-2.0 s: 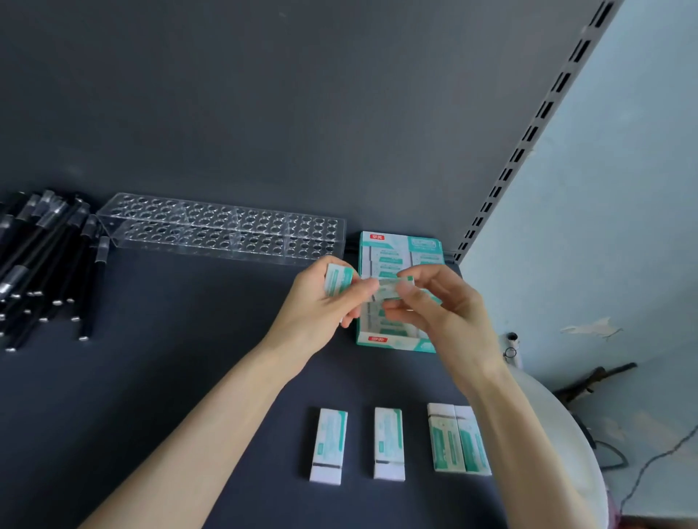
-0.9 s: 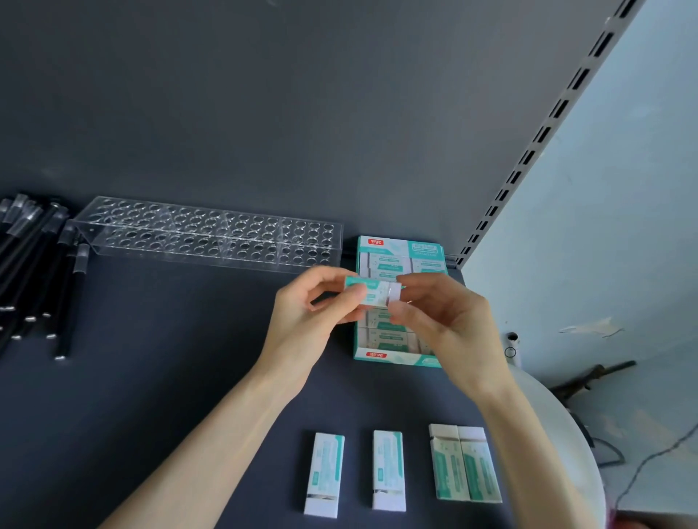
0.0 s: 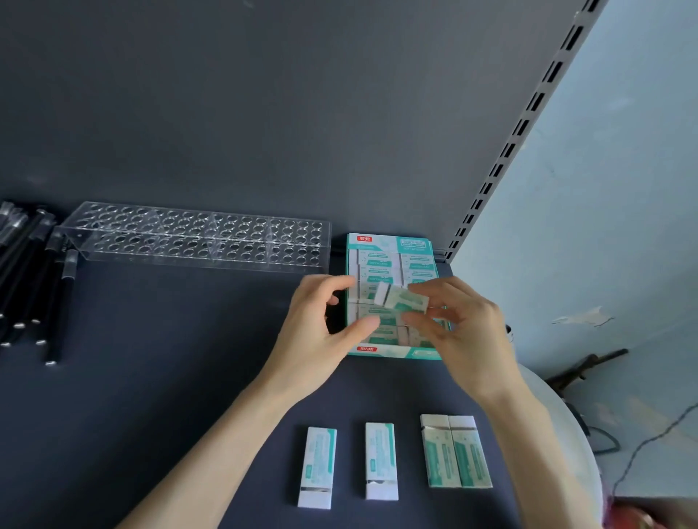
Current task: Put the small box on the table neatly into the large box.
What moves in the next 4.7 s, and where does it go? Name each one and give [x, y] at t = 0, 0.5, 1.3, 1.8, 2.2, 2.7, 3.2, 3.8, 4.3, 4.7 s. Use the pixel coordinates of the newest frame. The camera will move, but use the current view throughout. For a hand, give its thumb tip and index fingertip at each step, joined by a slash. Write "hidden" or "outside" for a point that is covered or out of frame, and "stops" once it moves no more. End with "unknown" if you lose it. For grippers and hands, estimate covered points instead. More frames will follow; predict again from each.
small white and teal eraser box: [401, 299] [418, 297] stops
small white and teal eraser box: [381, 460] [381, 460] [381, 460] [426, 487] [389, 428] [326, 318] [324, 316] [362, 320] [371, 327] [376, 327]
small white and teal eraser box: [470, 452] [470, 452] [470, 452] [491, 463] [460, 434] [383, 313] [374, 311] hidden hidden hidden
left hand: [373, 318]/[363, 277] [383, 342]/[357, 276] [415, 471]/[385, 413] [436, 487]/[424, 448] [431, 407]/[420, 412] [353, 315]/[348, 320] [333, 304]/[335, 298] [356, 315]/[347, 306] [374, 340]/[368, 319] [370, 339]/[370, 321]
right hand: [406, 312]/[403, 293] [432, 305]/[420, 301] [455, 437]/[455, 400] [479, 470]/[480, 428] [460, 435]/[453, 423] [395, 308]/[404, 308] [382, 299]/[395, 300] [383, 325]/[382, 315] [408, 313]/[397, 325] [403, 326]/[396, 333]

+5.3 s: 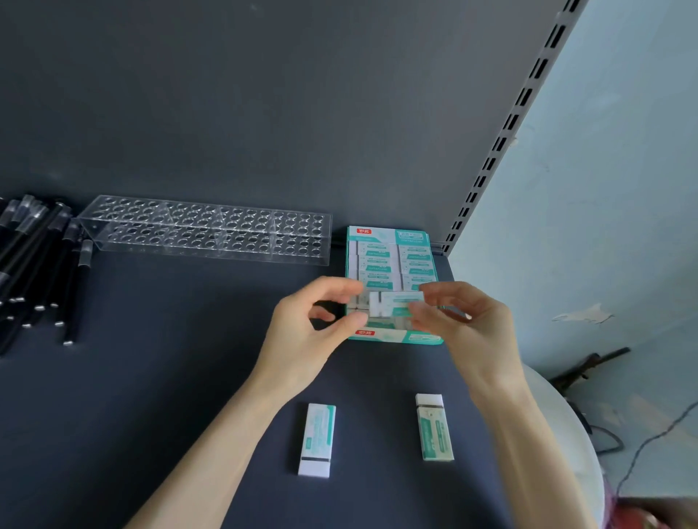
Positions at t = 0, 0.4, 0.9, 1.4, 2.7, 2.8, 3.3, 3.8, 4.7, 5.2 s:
small white and teal eraser box: [317, 440] [317, 440] [317, 440] [316, 438] [325, 305] [328, 306] [370, 306] [371, 316] [431, 318] [421, 319]
small white and teal eraser box: [396, 304] [420, 299] stops
small white and teal eraser box: [434, 428] [434, 428] [434, 428] [429, 423] [377, 314] [377, 315] hidden hidden [378, 317] [378, 317]
left hand: [362, 316]/[364, 287] [374, 321]/[353, 270] [365, 339]/[349, 301] [343, 458]/[331, 412] [325, 290]/[333, 271] [327, 292]/[333, 275] [366, 312]/[351, 285] [366, 322]/[363, 313] [368, 324]/[355, 280] [366, 322]/[355, 279]
right hand: [411, 305]/[417, 292] [439, 290]/[440, 291] [429, 302]/[435, 302] [402, 426]/[415, 398] [378, 305]/[390, 314] [378, 305]/[387, 311] [383, 309]/[382, 296] [399, 306]/[386, 310] [444, 332]/[440, 320] [437, 327]/[424, 320]

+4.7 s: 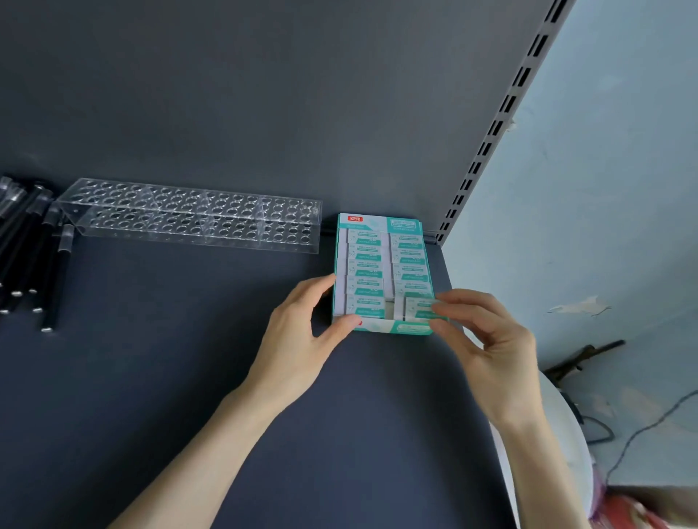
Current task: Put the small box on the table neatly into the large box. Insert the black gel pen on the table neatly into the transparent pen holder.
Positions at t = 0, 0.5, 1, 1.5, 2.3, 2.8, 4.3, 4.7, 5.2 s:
black gel pen: hidden hidden hidden hidden hidden hidden outside [75, 185] [70, 128]
black gel pen: hidden hidden hidden hidden hidden hidden outside [2, 201] outside
left hand: [355, 314]/[344, 268] [353, 311]/[343, 268] [352, 320]/[346, 280] [353, 319]/[347, 281] outside/[25, 317] outside outside [25, 209]/[24, 218] outside/[13, 182]
right hand: [433, 323]/[428, 311] [426, 317]/[413, 310] [420, 327]/[411, 306] [420, 325]/[410, 306] [134, 317]/[141, 297] outside outside [79, 167]/[82, 165] [68, 107]/[68, 66]

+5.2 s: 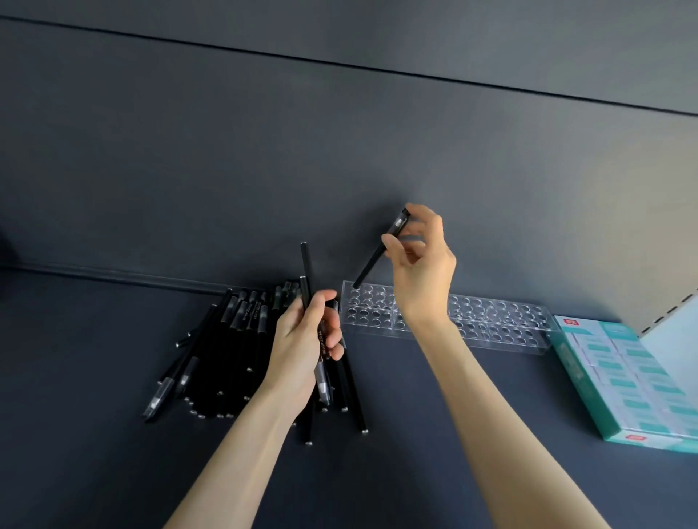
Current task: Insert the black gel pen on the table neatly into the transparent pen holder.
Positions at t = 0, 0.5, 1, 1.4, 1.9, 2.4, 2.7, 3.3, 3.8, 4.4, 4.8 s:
black gel pen: [381, 250] [361, 268] stops
black gel pen: [312, 292] [318, 292] [327, 295] [361, 305] [402, 246] [378, 262] [378, 259] [375, 265] stops
black gel pen: [315, 340] [316, 339] [330, 337] [307, 335] [328, 341] [330, 335] [339, 329] [350, 308] [393, 284] [412, 251] [389, 267]
left hand: [322, 293]/[339, 294] [322, 288]/[342, 292] [342, 297]/[356, 290] [320, 287]/[332, 294] [319, 290]/[336, 299] [324, 286]/[346, 285] [325, 289]/[342, 286] [322, 292]/[322, 298] [362, 306]/[360, 298] [370, 302]/[348, 275] [371, 305]/[348, 282]
right hand: [388, 236]/[403, 208] [372, 253]/[378, 227] [355, 341]/[358, 332] [407, 310]/[405, 302] [418, 227]/[427, 202] [387, 248]/[393, 223] [386, 246]/[388, 226] [399, 272]/[398, 276] [421, 254]/[438, 238] [419, 235]/[436, 210] [398, 253]/[400, 228]

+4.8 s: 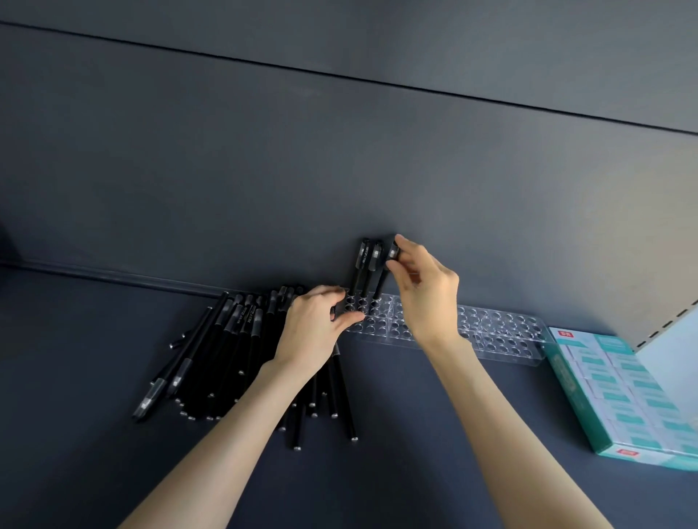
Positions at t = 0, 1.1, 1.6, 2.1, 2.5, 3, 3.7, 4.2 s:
black gel pen: hidden hidden [290, 329] [283, 336] [309, 331] [423, 337] [413, 261] [396, 277]
black gel pen: hidden hidden hidden [179, 345] [192, 351] [369, 379] [358, 333] [359, 325]
black gel pen: hidden hidden hidden [177, 333] [197, 327] [366, 372] [347, 320] [348, 322]
left hand: [365, 312]/[344, 288] [224, 335]/[201, 318] [224, 322]/[208, 312] [197, 305]/[170, 333] [224, 295]/[233, 314] [408, 360]/[412, 380] [365, 302]/[381, 311] [370, 307]/[385, 310]
right hand: [393, 260]/[396, 236] [280, 330]/[289, 318] [260, 319]/[296, 309] [269, 308]/[276, 314] [305, 297]/[308, 286] [442, 318]/[455, 282] [426, 248]/[438, 221] [405, 265]/[410, 246]

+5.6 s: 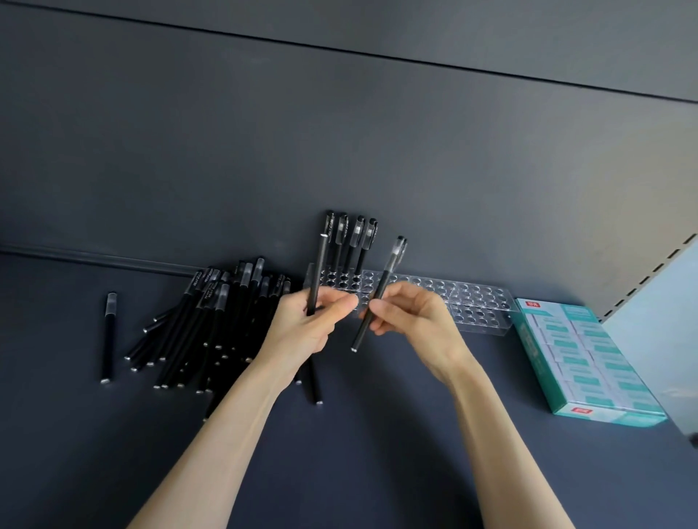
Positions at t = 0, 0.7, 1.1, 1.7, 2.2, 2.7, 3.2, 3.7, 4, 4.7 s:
black gel pen: [378, 293] [400, 235] [379, 245] [376, 252] stops
black gel pen: [313, 297] [321, 292] [321, 290] [329, 295] [359, 292] [403, 266] [402, 244] [391, 255] stops
left hand: [351, 298]/[352, 303] [333, 283]/[343, 295] [328, 275]/[344, 284] [342, 280]/[354, 279] [343, 291]/[344, 286] [361, 302]/[357, 292] [358, 311]/[353, 293] [358, 310]/[352, 291] [352, 312]/[344, 296] [186, 308]/[163, 290]
right hand: [372, 306]/[376, 302] [407, 225]/[428, 190] [385, 236]/[390, 205] [386, 263]/[386, 264] [390, 293]/[398, 275] [424, 251]/[443, 219] [414, 233]/[422, 207] [400, 245]/[399, 223] [403, 247]/[406, 219] [225, 295]/[247, 283]

